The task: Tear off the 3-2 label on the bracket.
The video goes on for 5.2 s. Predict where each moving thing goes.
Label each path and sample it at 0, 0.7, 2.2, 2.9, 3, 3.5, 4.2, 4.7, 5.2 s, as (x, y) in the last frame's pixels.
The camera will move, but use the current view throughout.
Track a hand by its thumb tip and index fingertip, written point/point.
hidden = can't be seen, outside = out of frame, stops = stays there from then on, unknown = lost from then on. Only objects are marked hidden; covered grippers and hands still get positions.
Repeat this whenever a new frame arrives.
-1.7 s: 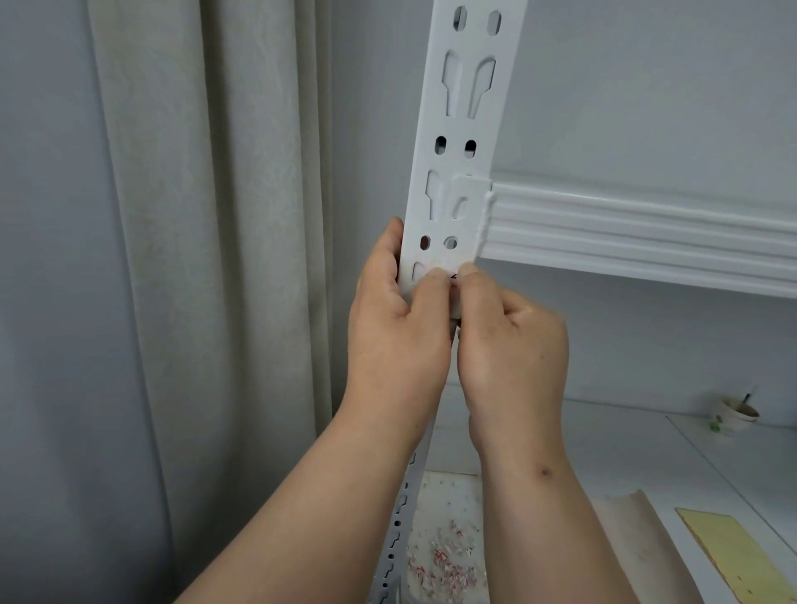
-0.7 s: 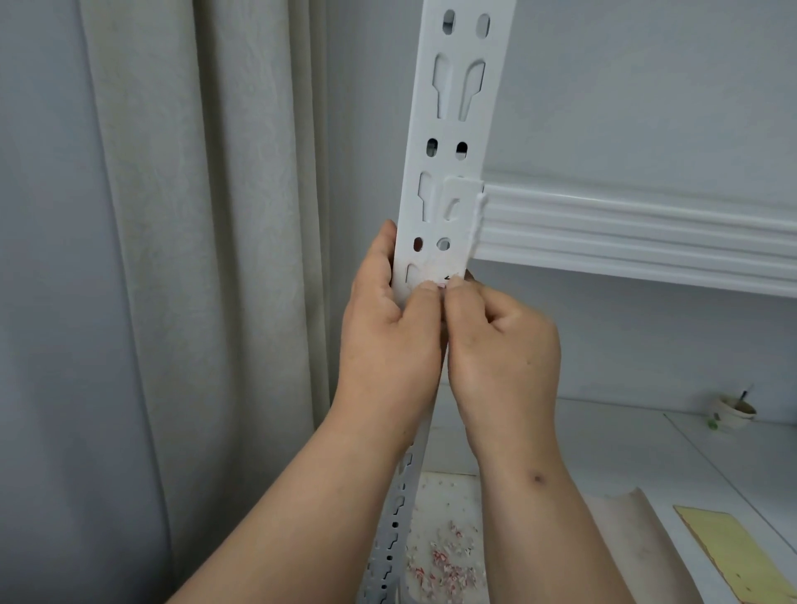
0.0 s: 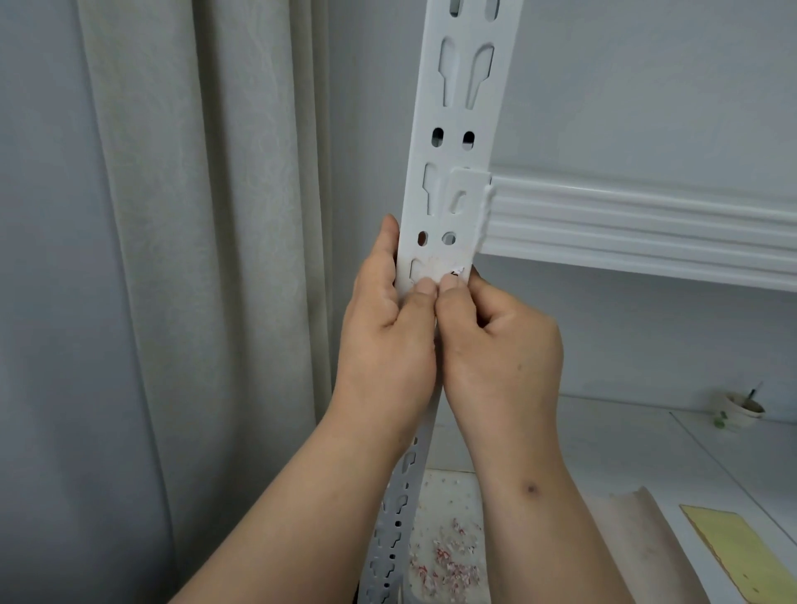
right hand: (450, 272)/(430, 314) (461, 280)/(437, 315) (461, 284)/(440, 317) (466, 284)/(437, 313) (468, 287)/(435, 311) (468, 285)/(438, 321) (460, 276)/(442, 325) (464, 280)/(449, 324) (461, 266)/(452, 328)

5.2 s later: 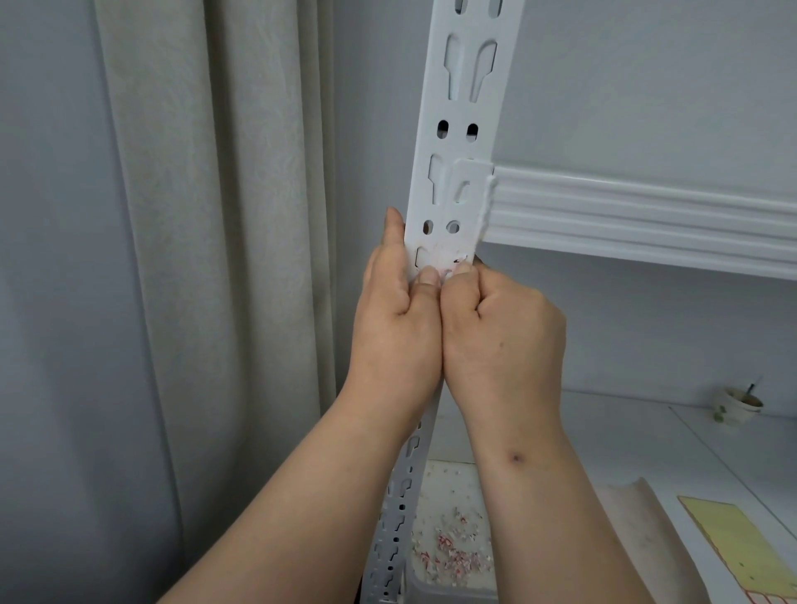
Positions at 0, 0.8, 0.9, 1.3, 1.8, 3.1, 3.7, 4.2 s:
right hand: (465, 255)/(455, 313) (460, 251)/(449, 310) (460, 250)/(451, 308) (466, 253)/(457, 309) (468, 251)/(469, 322) (469, 255)/(476, 330) (463, 246)/(436, 307) (460, 270)/(448, 315)

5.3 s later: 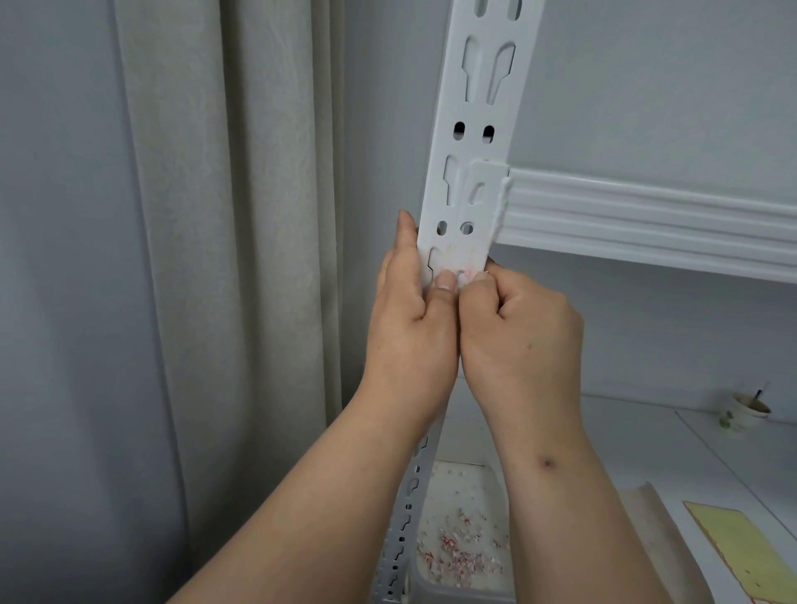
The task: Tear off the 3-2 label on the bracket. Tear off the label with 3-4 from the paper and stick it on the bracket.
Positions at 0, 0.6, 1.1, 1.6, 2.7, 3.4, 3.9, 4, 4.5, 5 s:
torn 3-2 label scrap: hidden hidden (505, 401) hidden hidden hidden hidden (502, 510) (521, 517) (516, 524)
red-bordered 3-4 label: hidden hidden hidden hidden hidden hidden hidden hidden (571, 516) (586, 538)
left hand: (448, 272)/(412, 206) (441, 290)/(395, 218) (447, 417)/(470, 387) (465, 482)/(491, 468) (474, 502)/(485, 483) (474, 505)/(493, 493) (482, 509)/(504, 499) (506, 504)/(510, 507) (518, 519)/(528, 506) (530, 530)/(533, 508)
right hand: (479, 268)/(479, 323) (507, 319)/(481, 321) (487, 397)/(475, 411) (520, 479)/(496, 511) (503, 497)/(490, 482) (510, 504)/(490, 486) (508, 491)/(493, 492) (529, 483)/(527, 516) (596, 580)/(585, 558) outside/(556, 599)

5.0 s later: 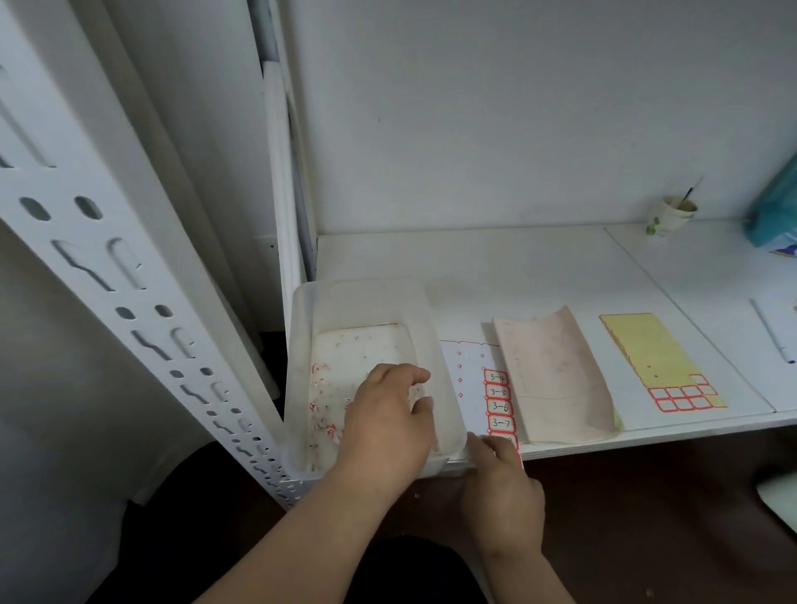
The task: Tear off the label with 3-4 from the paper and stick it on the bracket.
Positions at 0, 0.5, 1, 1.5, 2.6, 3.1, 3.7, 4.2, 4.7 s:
white sheet of red-bordered numbered labels: (481, 397) (503, 365) (348, 370) (341, 423) (272, 459) (274, 484) (271, 482) (255, 491) (255, 485)
red-bordered 3-4 label: (494, 376) (453, 347) (390, 304) (441, 348) (365, 368) (371, 374) (366, 380) (359, 378) (360, 372)
left hand: (422, 391)/(427, 365) (416, 382)/(426, 378) (373, 368)/(376, 347) (364, 432)/(374, 409) (355, 362)/(349, 351) (367, 366)/(354, 349) (356, 366)/(352, 365) (343, 363)/(340, 372) (333, 356)/(330, 372)
right hand: (475, 476)/(464, 436) (525, 386)/(510, 387) (446, 397)/(445, 374) (450, 360)/(435, 367) (364, 381)/(341, 387) (369, 391)/(347, 397) (375, 367)/(348, 380) (368, 368)/(341, 377) (365, 360)/(339, 366)

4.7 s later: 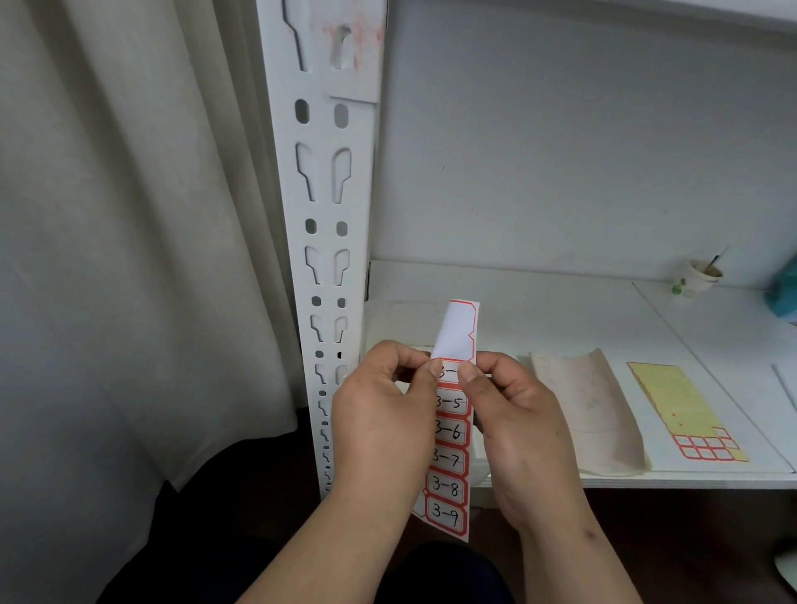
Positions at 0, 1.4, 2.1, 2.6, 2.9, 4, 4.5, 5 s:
white sheet of red-bordered numbered labels: (452, 416) (454, 374) (609, 364) (520, 397) (508, 382) (492, 415) hidden hidden
red-bordered 3-4 label: (453, 372) (467, 356) (485, 352) (490, 363) (487, 365) (452, 313) (357, 228) (331, 48)
left hand: (433, 356)/(437, 367) (443, 344)/(448, 355) (465, 345)/(468, 345) (455, 351)/(467, 337) (454, 356)/(465, 340) (408, 273)/(433, 270) (313, 221)/(314, 156) (307, 64)/outside
right hand: (463, 361)/(444, 364) (476, 368)/(468, 386) (637, 360)/(622, 360) (553, 387)/(556, 366) (518, 407)/(526, 381) (483, 287)/(469, 294) (390, 229)/(374, 220) (372, 36)/(385, 32)

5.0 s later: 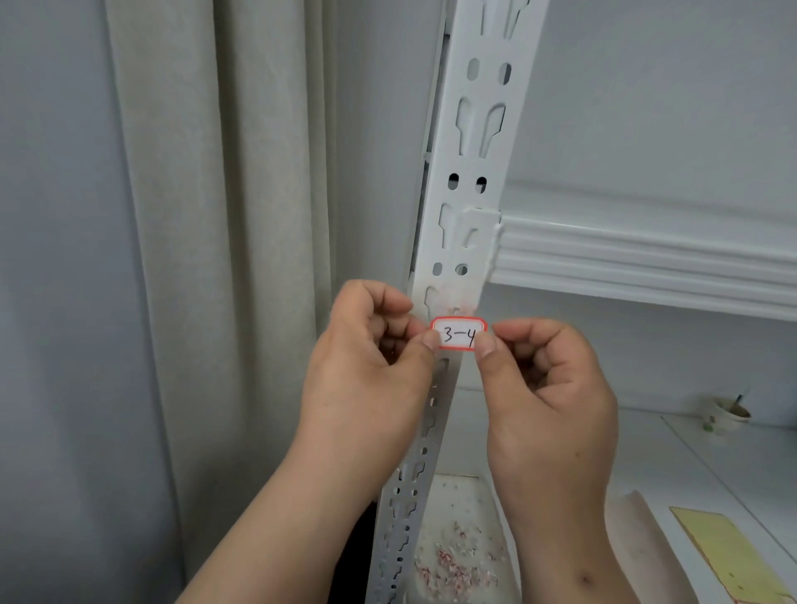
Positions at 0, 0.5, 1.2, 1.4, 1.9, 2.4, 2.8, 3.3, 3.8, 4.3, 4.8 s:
red-bordered 3-4 label: (458, 334) (459, 298) stops
left hand: (438, 330)/(418, 310) (441, 291)/(413, 273) (438, 295)/(416, 279) (438, 297)/(418, 279) (442, 295)/(423, 274) (445, 295)/(426, 265) (445, 285)/(415, 260) (443, 284)/(405, 249) (440, 284)/(402, 253) (441, 294)/(397, 261) (449, 282)/(404, 251)
right hand: (480, 331)/(489, 334) (478, 299)/(491, 308) (478, 294)/(490, 300) (477, 295)/(489, 300) stops

